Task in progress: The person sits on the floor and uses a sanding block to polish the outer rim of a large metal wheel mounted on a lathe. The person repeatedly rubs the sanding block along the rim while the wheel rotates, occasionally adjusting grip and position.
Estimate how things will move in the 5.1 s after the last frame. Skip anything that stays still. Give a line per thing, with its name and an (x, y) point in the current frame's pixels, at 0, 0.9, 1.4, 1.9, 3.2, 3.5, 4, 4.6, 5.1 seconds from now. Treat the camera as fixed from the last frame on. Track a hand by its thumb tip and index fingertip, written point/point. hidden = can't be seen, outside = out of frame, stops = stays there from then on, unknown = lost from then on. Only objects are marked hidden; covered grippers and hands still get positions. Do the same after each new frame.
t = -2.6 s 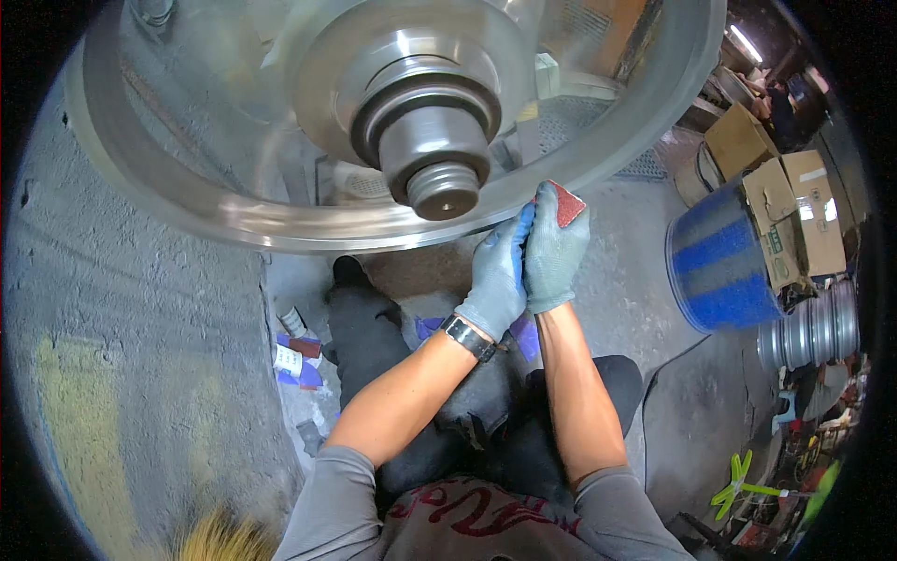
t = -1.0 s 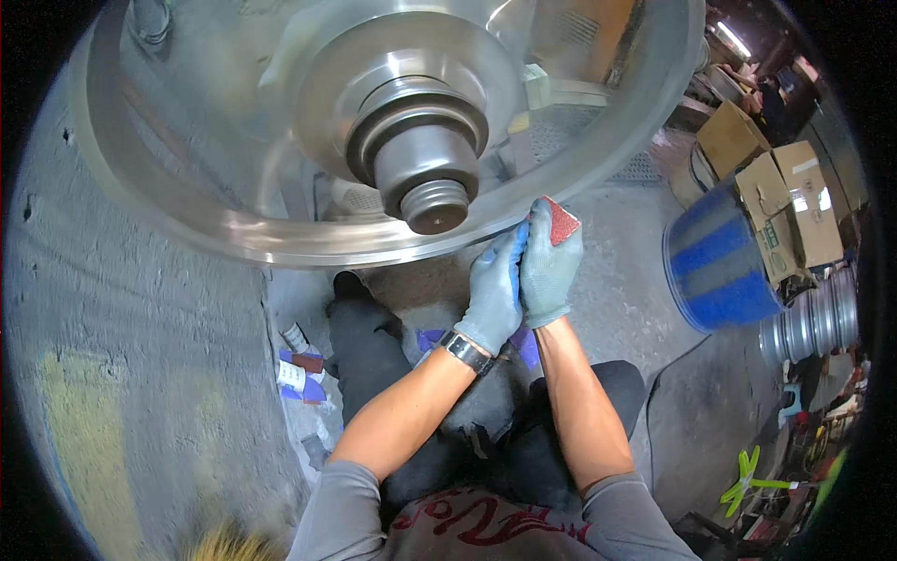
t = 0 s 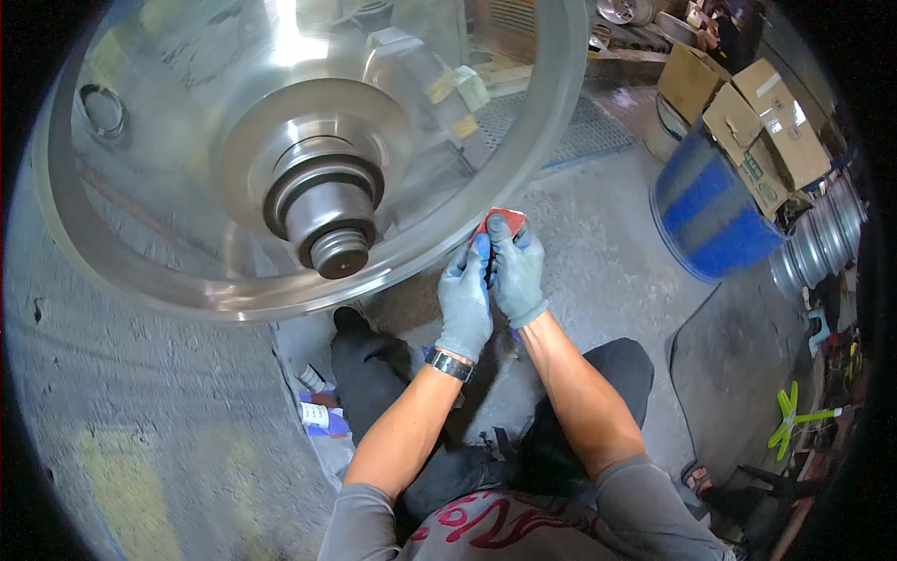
red sandpaper sanding block: (502, 226) (489, 228) (488, 226) (483, 227) (483, 232) stops
left hand: (478, 241)/(487, 234) (466, 244)/(476, 238) (459, 242)/(475, 238) (455, 244)/(468, 243) (458, 245)/(470, 245) (456, 244)/(468, 240) (459, 244)/(470, 238) (462, 244)/(469, 237) (455, 248)/(464, 246)
right hand: (497, 218)/(487, 221) (482, 223)/(475, 226) (476, 220)/(475, 221) (474, 224)/(465, 230) (476, 226)/(464, 231) (475, 225)/(463, 231) (477, 226)/(467, 231) (478, 228)/(469, 228) (477, 228)/(463, 235)

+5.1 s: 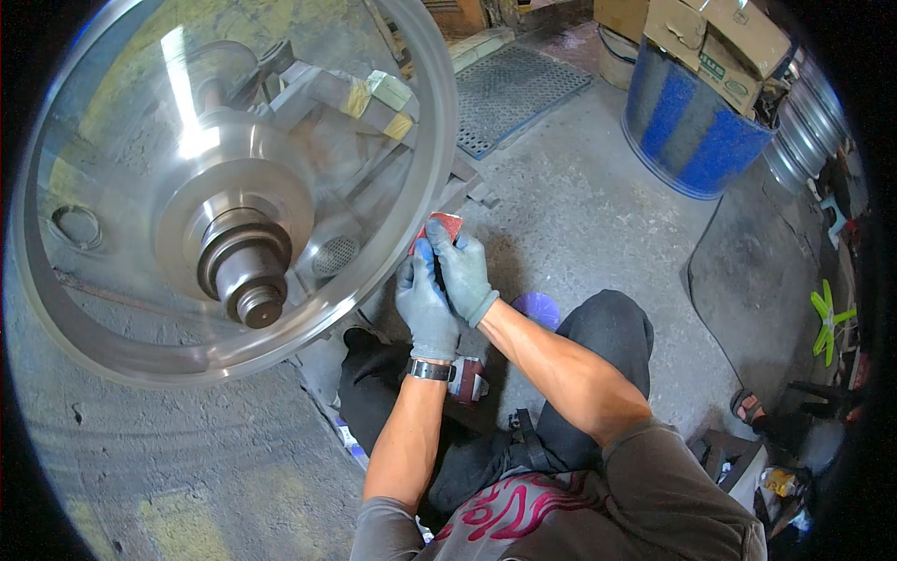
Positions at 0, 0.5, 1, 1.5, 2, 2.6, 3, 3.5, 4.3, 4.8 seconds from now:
red sandpaper sanding block: (440, 229) (436, 230) (436, 225) (440, 221) (432, 221) (433, 221) (422, 223) (420, 221) (425, 222) (435, 225)
left hand: (417, 250)/(427, 245) (414, 250)/(424, 244) (412, 248)/(422, 238) (412, 244)/(423, 235) (407, 244)/(425, 228) (408, 248)/(423, 230) (413, 257)/(424, 232) (407, 254)/(417, 225) (420, 255)/(422, 233) (412, 248)/(432, 235)
right hand: (432, 225)/(422, 235) (429, 224)/(418, 236) (420, 224)/(416, 231) (416, 218)/(420, 223) (414, 213)/(434, 212) (412, 215)/(432, 218) (410, 215)/(428, 216) (412, 213)/(430, 208) (413, 221)/(421, 212) (421, 224)/(415, 220)

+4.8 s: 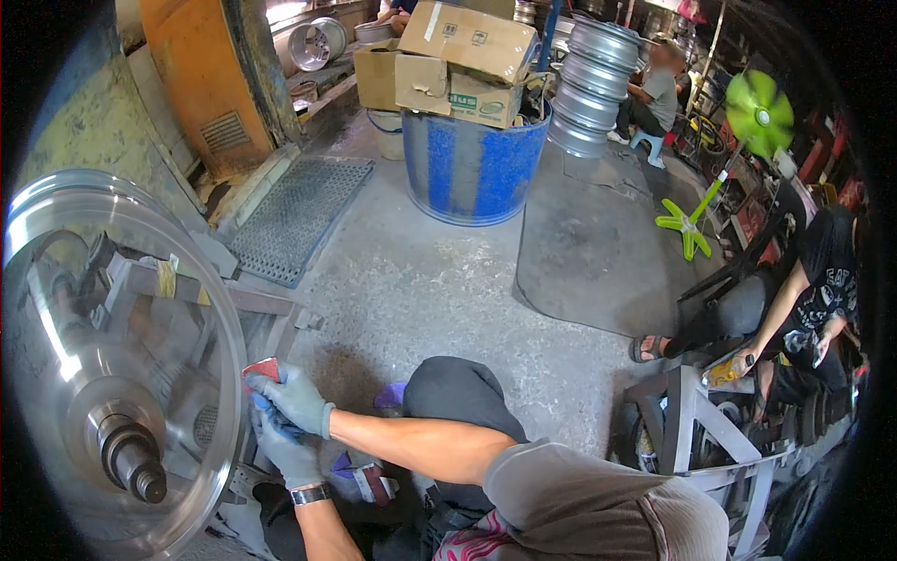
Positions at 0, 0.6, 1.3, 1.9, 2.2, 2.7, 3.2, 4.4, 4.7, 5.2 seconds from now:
red sandpaper sanding block: (262, 373) (266, 381) (285, 376) (275, 369) (268, 373) (262, 378) (263, 384) (266, 386) (266, 382) (263, 394)
left hand: (253, 400)/(265, 382) (254, 395)/(271, 373) (275, 386)/(284, 368) (269, 381)/(277, 361) (266, 390)/(270, 370) (262, 390)/(266, 372) (266, 392)/(269, 381) (271, 393)/(271, 383) (266, 397)/(267, 384) (265, 398)/(263, 384)
right hand: (250, 378)/(245, 376) (268, 383)/(262, 370) (277, 367)/(276, 366) (274, 359)/(269, 354) (268, 364)/(262, 359) (263, 370)/(257, 363) (269, 376)/(269, 364) (265, 366)/(267, 359) (256, 383)/(259, 377) (256, 384)/(261, 377)

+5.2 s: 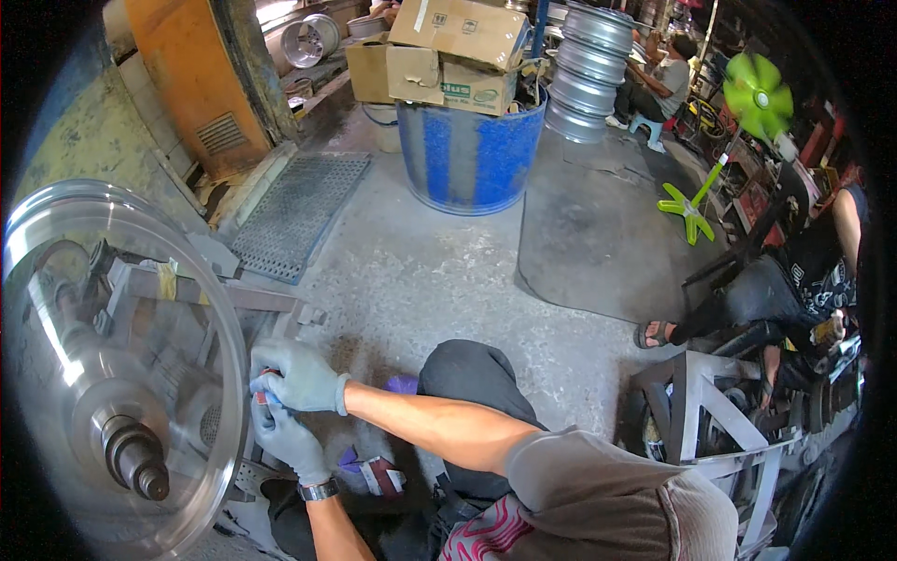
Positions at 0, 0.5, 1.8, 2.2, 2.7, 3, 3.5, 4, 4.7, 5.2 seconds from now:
red sandpaper sanding block: (265, 390) (276, 393) (267, 358) (264, 360) (264, 364) (264, 366) (263, 368) stops
left hand: (267, 394)/(265, 380) (258, 396)/(275, 392) (266, 374)/(270, 358) (265, 376)/(268, 359) (263, 380)/(266, 364) (263, 382)/(264, 366) (262, 385)/(263, 368) stops
right hand: (257, 380)/(262, 373) (260, 371)/(261, 367) (267, 350)/(268, 349) (265, 351)/(269, 350) (263, 354)/(267, 353) (261, 355)/(270, 353) stops

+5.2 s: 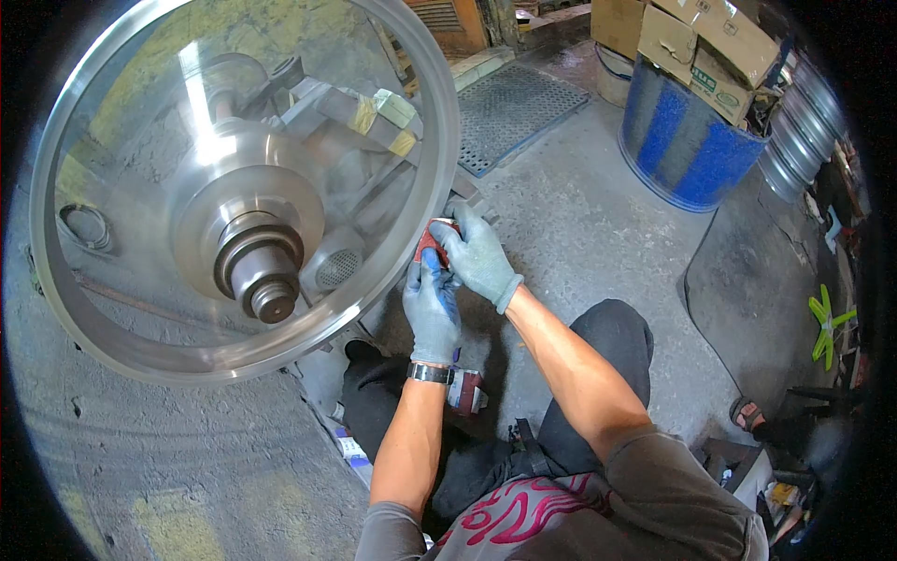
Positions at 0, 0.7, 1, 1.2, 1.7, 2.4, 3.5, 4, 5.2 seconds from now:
left hand: (425, 257)/(433, 242) (423, 257)/(430, 241) (423, 257)/(431, 241) (423, 255)/(430, 240) (423, 257)/(431, 242) (424, 257)/(431, 243) (425, 260)/(434, 247) (408, 258)/(421, 241) (406, 256)/(417, 236)
right hand: (437, 226)/(450, 230) (436, 226)/(449, 229) (434, 225)/(446, 226) (435, 225)/(447, 226) (436, 227)/(448, 232) (437, 228)/(447, 233) (437, 229)/(437, 224) (424, 225)/(426, 226) (419, 227)/(425, 222)

